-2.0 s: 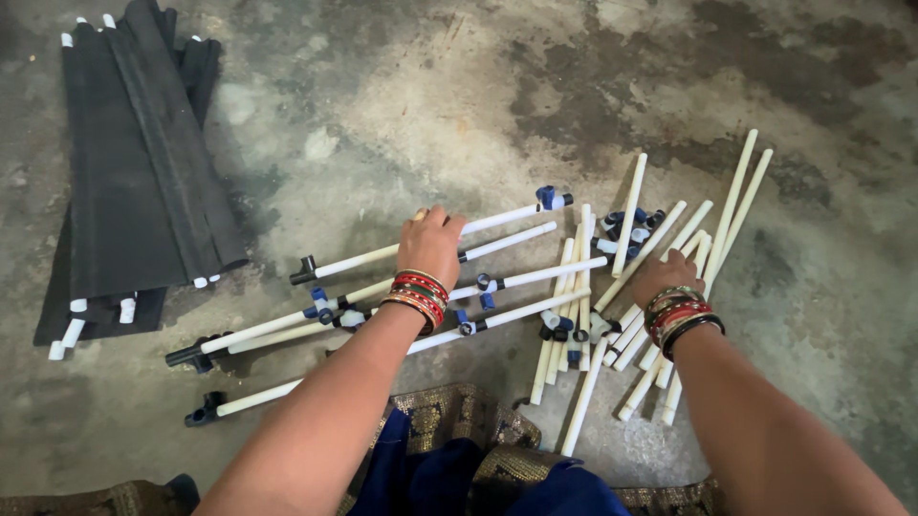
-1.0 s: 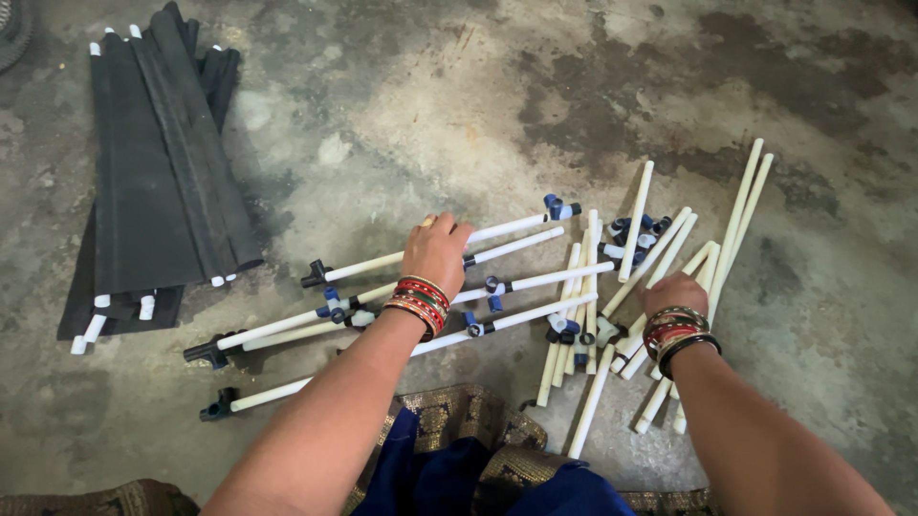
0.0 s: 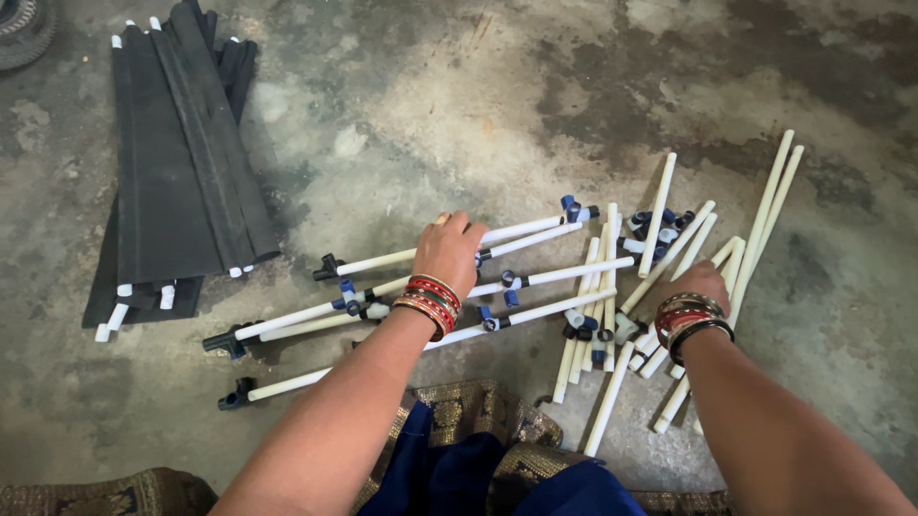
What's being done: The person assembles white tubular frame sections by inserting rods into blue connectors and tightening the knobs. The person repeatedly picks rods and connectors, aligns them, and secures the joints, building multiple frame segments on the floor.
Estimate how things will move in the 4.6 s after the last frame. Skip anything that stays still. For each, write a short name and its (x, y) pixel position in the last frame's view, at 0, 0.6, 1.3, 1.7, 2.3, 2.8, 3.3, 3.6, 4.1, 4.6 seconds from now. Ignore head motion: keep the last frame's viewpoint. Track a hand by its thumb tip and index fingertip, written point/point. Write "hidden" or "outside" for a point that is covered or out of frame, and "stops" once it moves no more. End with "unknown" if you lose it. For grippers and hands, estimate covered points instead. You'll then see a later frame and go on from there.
short white rod: hidden hidden hidden hidden (732, 226) (713, 199) (719, 196) (718, 197) (715, 200) (713, 191)
left hand: (472, 247)/(482, 239) (469, 249)/(483, 238) (465, 252)/(484, 232) (468, 252)/(485, 238) (473, 248)/(498, 232) (494, 242)/(502, 231) (501, 245)/(511, 229) (503, 245)/(513, 230) (499, 245)/(509, 232) (493, 245)/(508, 234)
right hand: (660, 283)/(700, 278) (660, 298)/(668, 300) (687, 322)/(693, 316) (648, 290)/(688, 306) (675, 219)/(674, 221) (660, 203)/(655, 197) (669, 195)/(664, 190) (667, 194)/(665, 189) (663, 198)/(659, 191) (659, 198)/(655, 200)

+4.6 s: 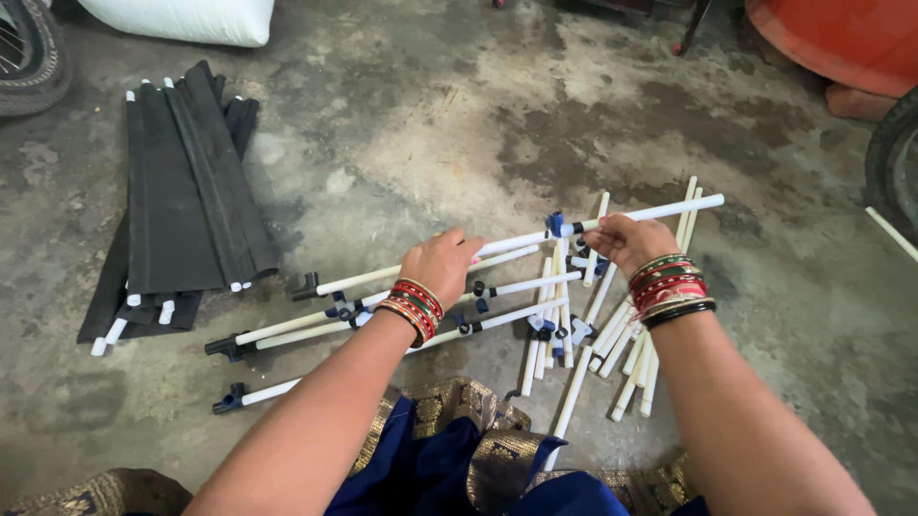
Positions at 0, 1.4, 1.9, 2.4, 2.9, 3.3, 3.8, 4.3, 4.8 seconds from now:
white tube frame section with blue connectors: (442, 261) (395, 280) (403, 288) (413, 295) (399, 284) (385, 280) (341, 292) (329, 309) (336, 304)
white tube frame section with blue connectors: (361, 320) (361, 320) (361, 320) (361, 320) (361, 320) (361, 320) (361, 320) (361, 320) (334, 289)
short white rod: (653, 212) (614, 209) (625, 216) (634, 232) (621, 241) (599, 238) (607, 241) hidden hidden
short white rod: (503, 258) (503, 258) (503, 258) (503, 258) (503, 258) (503, 258) (503, 258) (503, 258) (534, 239)
left hand: (469, 256)/(482, 247) (518, 249)/(517, 219) (530, 256)/(526, 227) (540, 266)/(549, 241) (521, 260)/(532, 253) (514, 257)/(511, 245) (456, 239)/(447, 223) (427, 287)/(432, 246) (446, 275)/(452, 241)
right hand: (610, 219)/(607, 221) (561, 226)/(558, 225) (647, 186)/(634, 203) (675, 189)/(648, 229) (666, 204)/(637, 240) (636, 221)/(611, 240) (587, 237)/(587, 247) (561, 277)/(577, 267) (549, 234)/(547, 245)

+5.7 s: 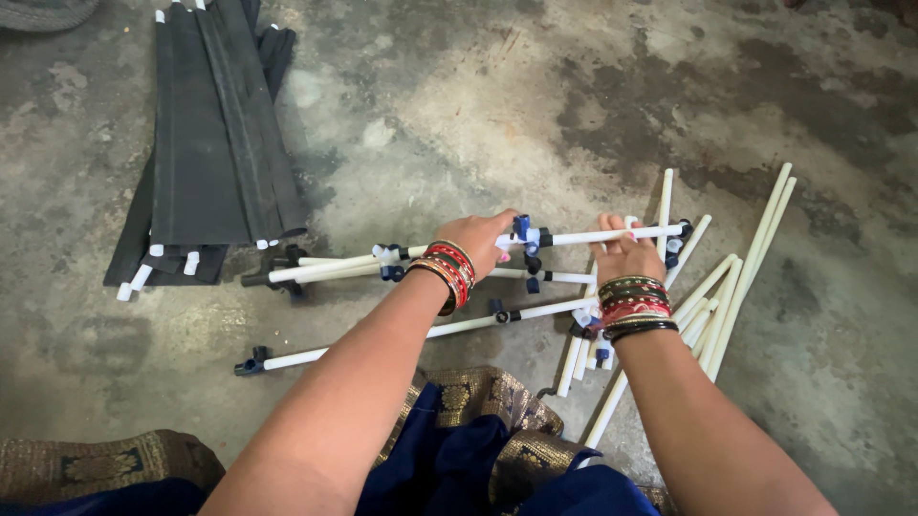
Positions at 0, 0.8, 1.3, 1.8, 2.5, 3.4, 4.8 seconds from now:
white tube frame section with blue connectors: (390, 255) (365, 273) (370, 271) (374, 262) (374, 236) (384, 252) (391, 243)
short white rod: (617, 235) (629, 239) (597, 232) (598, 237) (614, 225) (628, 199) (635, 211)
left hand: (504, 253)/(516, 221) (478, 265)/(481, 222) (504, 248)/(506, 215) (509, 237)/(509, 201) (526, 233)/(530, 204) (536, 227)/(540, 194) (538, 233)/(548, 193)
right hand: (622, 232)/(627, 222) (617, 241)/(622, 225) (583, 232)/(589, 219) (583, 231)/(586, 229) (588, 221)/(586, 218) (623, 196)/(617, 188) (623, 198)/(620, 210)

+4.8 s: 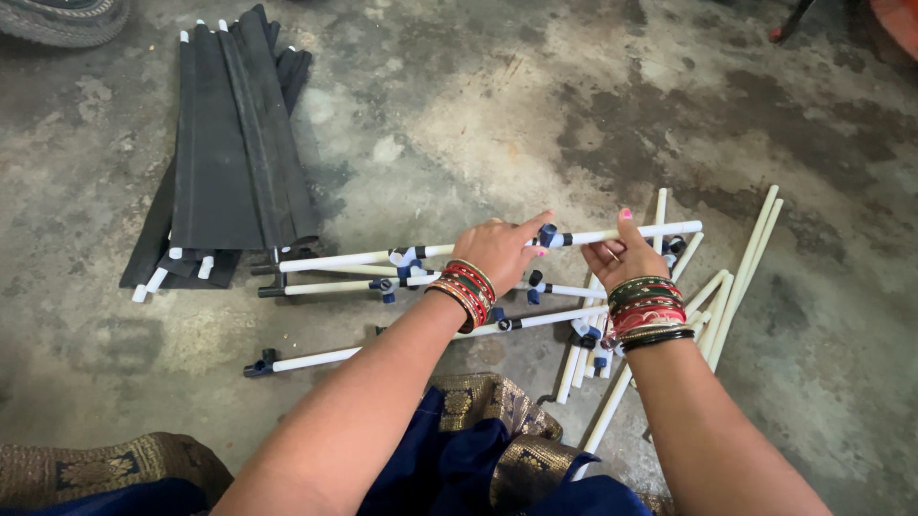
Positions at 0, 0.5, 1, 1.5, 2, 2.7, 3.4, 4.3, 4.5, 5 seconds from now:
white tube frame section with blue connectors: (406, 271) (406, 271) (406, 271) (406, 271) (406, 271) (406, 271) (406, 271) (415, 269) (417, 278) (428, 299)
white tube frame section with blue connectors: (407, 255) (414, 254) (406, 263) (400, 253) (416, 276) (425, 260) (421, 239) (385, 247) stops
short white rod: (635, 232) (643, 243) (632, 237) (624, 248) (635, 224) (642, 240) (618, 215) (549, 235) stops
left hand: (541, 251)/(551, 213) (548, 255)/(560, 219) (529, 255)/(537, 215) (542, 259)/(539, 221) (530, 256)/(538, 215) (531, 256)/(538, 230) (467, 235)/(472, 234) (487, 283)/(488, 273) (501, 274)/(513, 258) (545, 265)/(551, 250)
right hand: (623, 219)/(620, 231) (642, 224)/(633, 221) (650, 226)/(639, 226) (640, 238)/(630, 239) (577, 239)/(575, 233) (583, 242)/(587, 240) (648, 249)/(638, 245) (628, 277)/(625, 269) (619, 263)/(619, 256) (613, 250)/(613, 245)

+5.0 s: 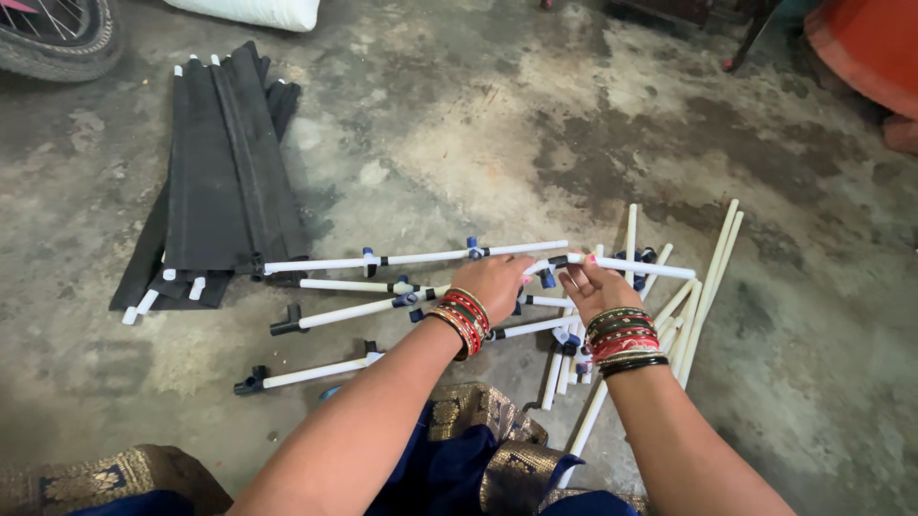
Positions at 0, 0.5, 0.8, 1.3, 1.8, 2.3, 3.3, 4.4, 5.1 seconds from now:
white tube frame section with blue connectors: (416, 298) (415, 309) (421, 314) (417, 312) (425, 301) (420, 299) (414, 290) (397, 264) (393, 270)
short white rod: (631, 267) (635, 252) (635, 262) (634, 245) (649, 254) (644, 234) (601, 261) (609, 271) (599, 282)
left hand: (525, 276)/(531, 262) (518, 278)/(532, 261) (520, 283)/(531, 266) (529, 278)/(538, 269) (537, 281)/(546, 272) (522, 261)/(530, 252) (522, 249)/(533, 235) (507, 265)/(524, 258) (507, 272)/(517, 264)
right hand: (589, 262)/(589, 258) (589, 257)/(587, 253) (587, 259)/(586, 256) (590, 253)/(589, 254) (648, 230)/(643, 232) (656, 220)/(628, 227) (594, 259)/(585, 244) (590, 268)/(582, 258) (581, 271)/(569, 271)

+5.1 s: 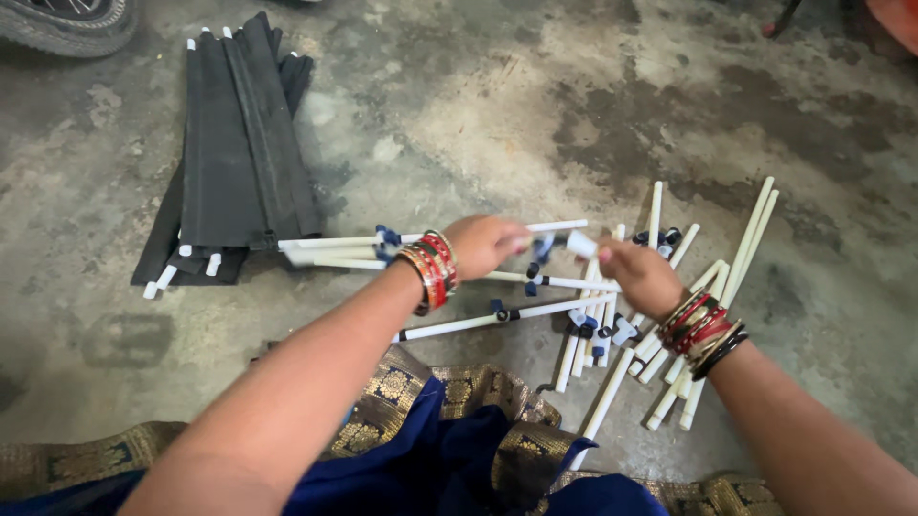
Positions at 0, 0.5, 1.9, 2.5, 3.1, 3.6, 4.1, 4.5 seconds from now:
white tube frame section with blue connectors: (402, 251) (413, 248) (424, 256) (445, 281) (443, 287) (443, 290) (438, 294) (437, 296)
short white rod: (617, 262) (620, 237) (653, 280) (711, 328) (700, 359) stops
long white rod: (604, 404) (604, 404) (604, 404) (604, 404) (604, 404) (608, 413) (641, 357) (630, 354)
left hand: (520, 253)/(530, 244) (545, 246)/(560, 199) (576, 275)/(568, 244) (594, 299)/(584, 272) (589, 301)/(579, 273) (589, 303)/(579, 275) (584, 298)/(569, 275) (579, 300)/(567, 276)
right hand: (597, 251)/(585, 252) (592, 232)/(591, 228) (618, 264)/(622, 254) (693, 323)/(705, 298) (635, 351)/(653, 348) (607, 355)/(631, 352) (698, 294)/(689, 297) (683, 315)/(685, 310)

